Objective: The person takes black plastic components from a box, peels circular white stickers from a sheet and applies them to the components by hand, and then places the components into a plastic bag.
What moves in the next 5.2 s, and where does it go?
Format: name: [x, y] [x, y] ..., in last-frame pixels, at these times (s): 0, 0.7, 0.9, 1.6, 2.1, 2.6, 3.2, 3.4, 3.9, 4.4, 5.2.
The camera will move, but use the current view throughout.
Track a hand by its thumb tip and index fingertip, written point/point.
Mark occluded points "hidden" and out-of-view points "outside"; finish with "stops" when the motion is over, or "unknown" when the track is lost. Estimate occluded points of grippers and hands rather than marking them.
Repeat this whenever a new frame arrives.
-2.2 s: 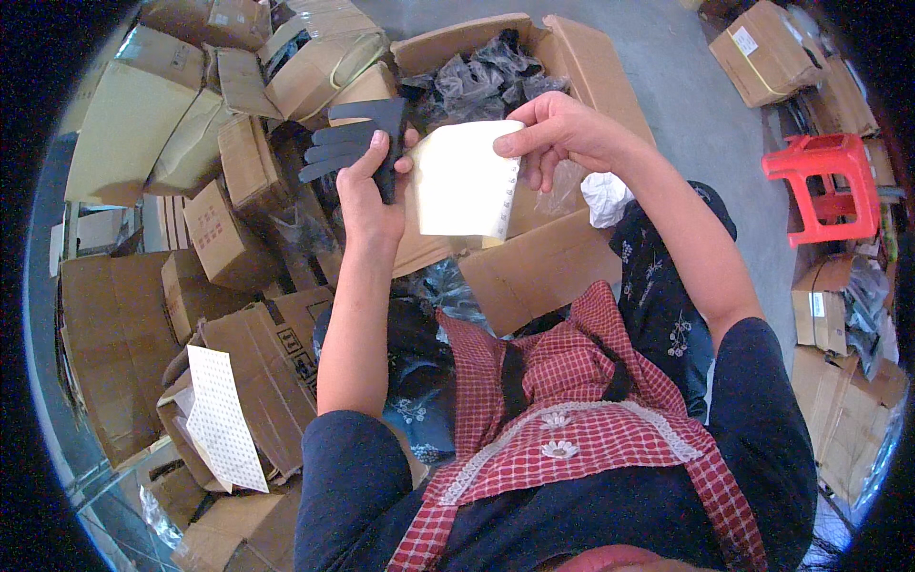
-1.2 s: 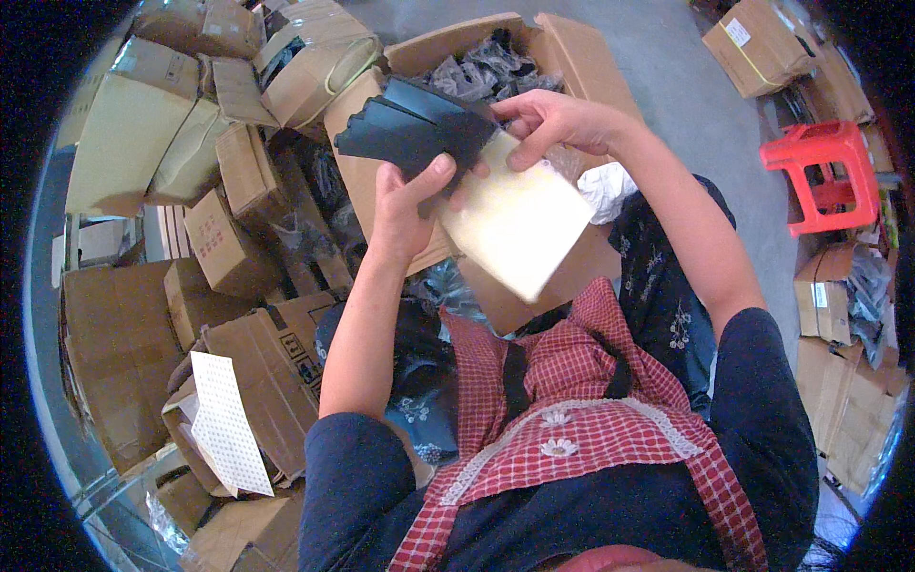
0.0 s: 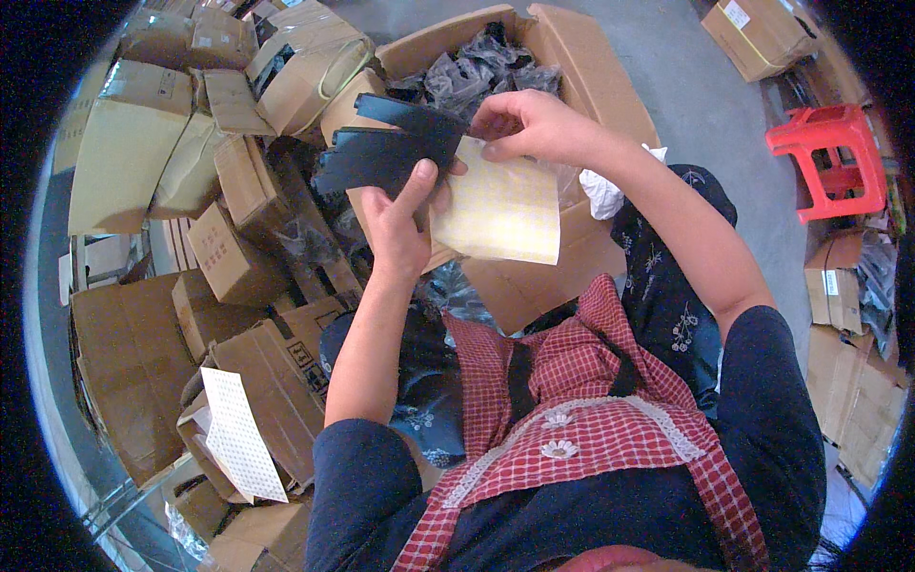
bunch of black plastic components: [393, 149] [398, 146] [396, 145] [400, 146] [388, 146] [396, 145] [438, 143] [438, 144] [440, 146] [450, 151] [424, 142]
sticker sheet with yellow backing: [495, 204] [494, 207] [496, 200] [497, 203] [498, 201] [496, 198] [516, 219] [518, 218] [518, 235] [514, 247] [514, 216]
left hand: [433, 161]/[436, 149] [438, 155]/[441, 147] [436, 153]/[439, 145] [448, 162]/[421, 131] [434, 164]/[425, 138] [436, 158]/[432, 145] [480, 166]/[475, 148] [481, 166]/[475, 151] [488, 172]/[486, 159] [493, 184]/[484, 163] [469, 168]/[454, 139]
right hand: [490, 153]/[480, 135] [487, 155]/[488, 136] [486, 147]/[486, 130] [511, 155]/[501, 142] [510, 152]/[500, 142] [505, 147]/[502, 137] [499, 142]/[503, 131] [497, 139]/[502, 126] [484, 159]/[473, 145] [482, 153]/[480, 137] [517, 158]/[507, 150]

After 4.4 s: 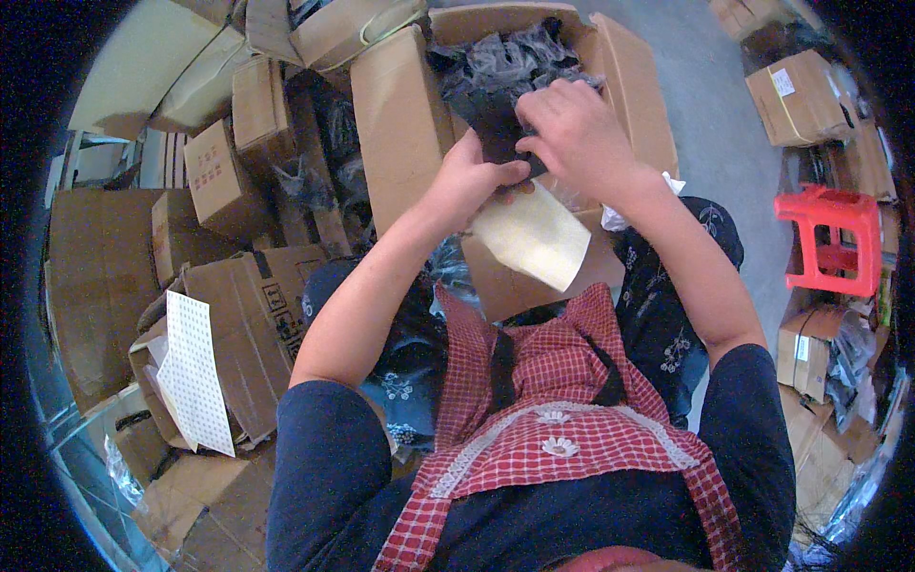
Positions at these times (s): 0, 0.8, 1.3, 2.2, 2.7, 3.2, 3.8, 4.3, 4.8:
bunch of black plastic components: [495, 123] [478, 105] [474, 100] [471, 101] [500, 127] [498, 132] [467, 96] stops
sticker sheet with yellow backing: [532, 235] [548, 203] [540, 199] [536, 193] [547, 232] [544, 240] [545, 179] stops
left hand: [529, 167]/[524, 144] [516, 144]/[507, 111] [514, 136]/[512, 119] [508, 135]/[508, 126] [541, 168]/[534, 148] [543, 175]/[537, 156] [513, 126]/[504, 114] [518, 131]/[508, 121] [514, 122]/[505, 114]
right hand: [530, 134]/[535, 117] [561, 149]/[550, 139] [553, 142]/[554, 128] [560, 116]/[561, 108] [538, 147]/[536, 135] [531, 153]/[536, 140] [557, 112]/[557, 102] [550, 132]/[551, 119] [555, 123]/[555, 114]

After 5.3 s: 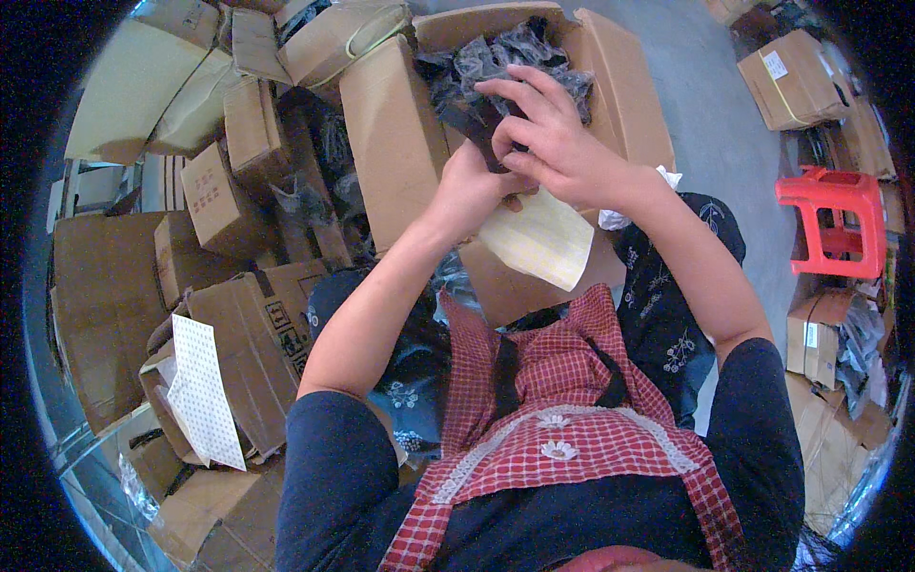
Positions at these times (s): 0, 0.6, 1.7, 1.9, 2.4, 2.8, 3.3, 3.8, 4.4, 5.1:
bunch of black plastic components: [480, 129] [486, 132] [513, 136] [531, 123] [525, 121] [515, 159] [515, 173] [522, 174] [495, 127] [507, 135]
sticker sheet with yellow backing: [538, 239] [542, 247] [524, 204] [520, 195] stops
left hand: [533, 175]/[523, 149] [539, 180]/[526, 154] [546, 187]/[520, 132] [535, 175]/[517, 109] [458, 99]/[517, 114] [476, 113]/[528, 130] [500, 134]/[529, 151] [489, 123]/[532, 146] [453, 91]/[495, 96] [459, 89]/[490, 107]
right hand: [514, 153]/[514, 144] [509, 149]/[511, 123] [503, 159]/[509, 121] [523, 138]/[515, 122] [528, 140]/[515, 138] [542, 142]/[515, 92] [544, 146]/[527, 110] [558, 154]/[534, 114] [543, 121]/[526, 108] [557, 121]/[539, 103]

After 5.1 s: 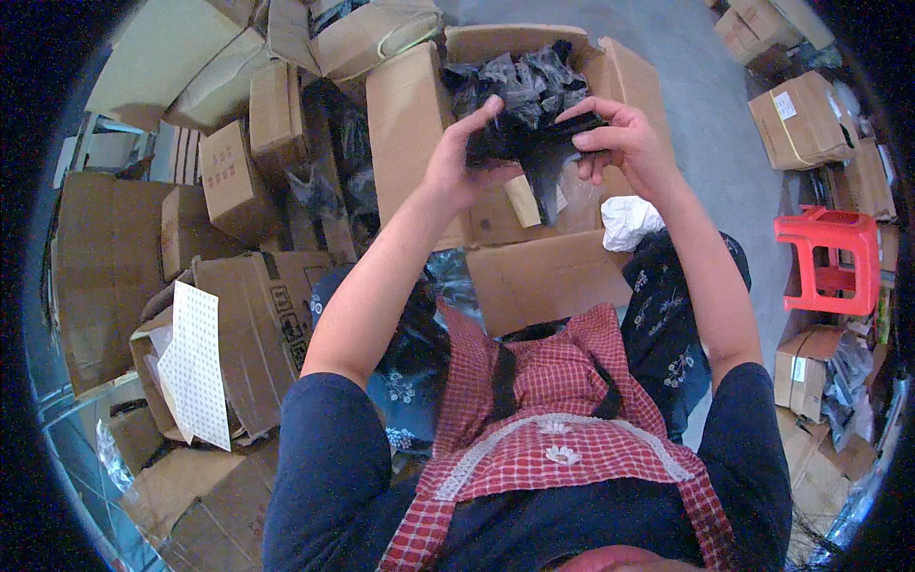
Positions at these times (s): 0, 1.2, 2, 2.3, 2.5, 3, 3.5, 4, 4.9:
bunch of black plastic components: [532, 149] [510, 124] [491, 131] [494, 133] [495, 134] [497, 135] [525, 164] [535, 187] [576, 156]
left hand: [493, 99]/[518, 121] [473, 112]/[488, 118] [494, 110]/[499, 110] [497, 112]/[501, 106] [490, 111]/[496, 103] [498, 119]/[505, 108] [522, 146]/[537, 138] [519, 170]/[558, 160] [507, 124]/[553, 153]
right hand: [580, 140]/[565, 122] [574, 116]/[552, 114] [532, 149]/[518, 154] [529, 157]/[519, 161] [536, 153]/[523, 153] [529, 157]/[517, 155] [557, 128]/[560, 119] [535, 179]/[520, 156] [585, 125]/[552, 128]

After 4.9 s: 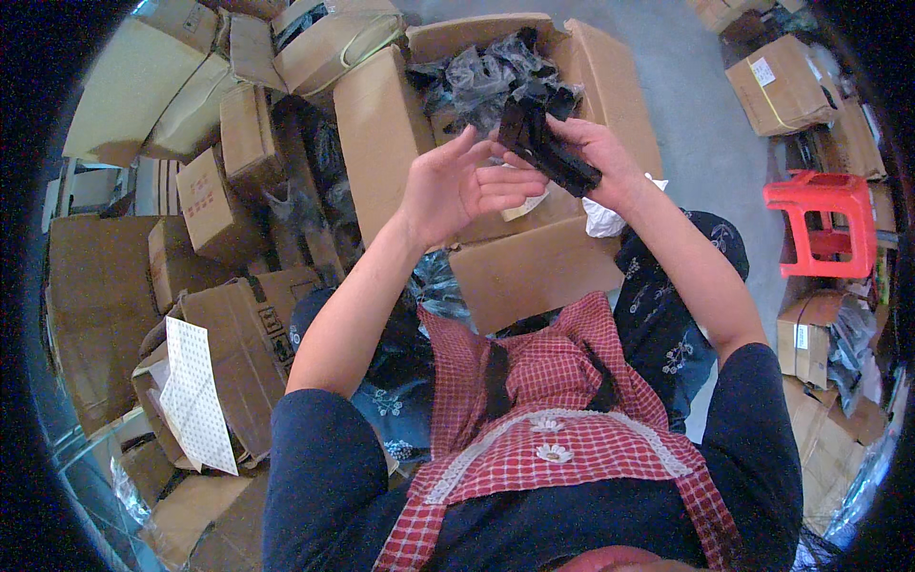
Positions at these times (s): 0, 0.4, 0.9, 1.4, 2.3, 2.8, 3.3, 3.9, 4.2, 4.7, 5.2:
bunch of black plastic components: [543, 146] [539, 130] [574, 95] [684, 106] [595, 55] [523, 105] [523, 132] [518, 174] [539, 211] [520, 208] [488, 155]
clear plastic bag: [563, 177] [563, 177] [563, 177] [563, 177] [558, 159] [559, 171] [536, 185] [511, 192] [530, 229] [520, 211] [479, 157]
left hand: [465, 123]/[517, 146] [469, 124]/[511, 143] [480, 159]/[493, 164] [459, 220]/[459, 214] [535, 180]/[531, 165] [498, 175]/[482, 126] [496, 173]/[493, 138] [469, 146]/[470, 116] [505, 166]/[514, 139] [511, 148]/[507, 104] [430, 123]/[431, 70]
right hand: [548, 113]/[515, 120] [552, 105]/[511, 110] [605, 73]/[551, 69] [685, 69]/[664, 59] [615, 62]/[595, 62] [559, 117]/[546, 89] [549, 129]/[546, 114] [536, 160]/[530, 151] [533, 180]/[530, 171] [515, 173]/[508, 177] [531, 144]/[521, 131]

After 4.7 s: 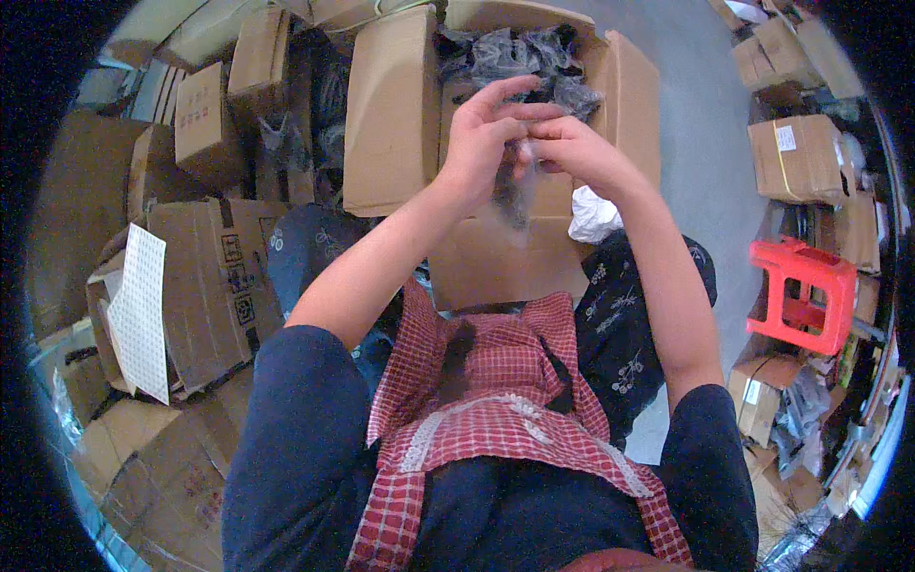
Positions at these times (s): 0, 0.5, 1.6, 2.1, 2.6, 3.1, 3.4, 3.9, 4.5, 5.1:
bunch of black plastic components: [512, 189] [495, 128] [718, 229] hidden hidden hidden hidden hidden hidden hidden
sticker sheet with yellow backing: [524, 181] [524, 181] [524, 181] [524, 181] [477, 190] [504, 139] [476, 154] [439, 209] [446, 210] [423, 196]
clear plastic bag: [513, 189] [491, 125] [722, 235] [605, 382] hidden hidden hidden hidden hidden hidden
left hand: [521, 126]/[530, 84] [447, 79]/[466, 29] [444, 140]/[456, 131] [451, 186]/[457, 178] [475, 182]/[478, 176] [439, 130]/[463, 123] [406, 154]/[442, 137] [401, 131]/[420, 144] [443, 189]/[439, 141] [443, 182]/[445, 164]
right hand: [517, 152]/[509, 155] [541, 130]/[535, 115] [730, 258]/[727, 260] [621, 361]/[622, 365] [687, 293]/[690, 280] [588, 127]/[584, 115] [513, 127]/[500, 142] [501, 192]/[498, 173] [469, 198]/[469, 155] [458, 188]/[445, 177]

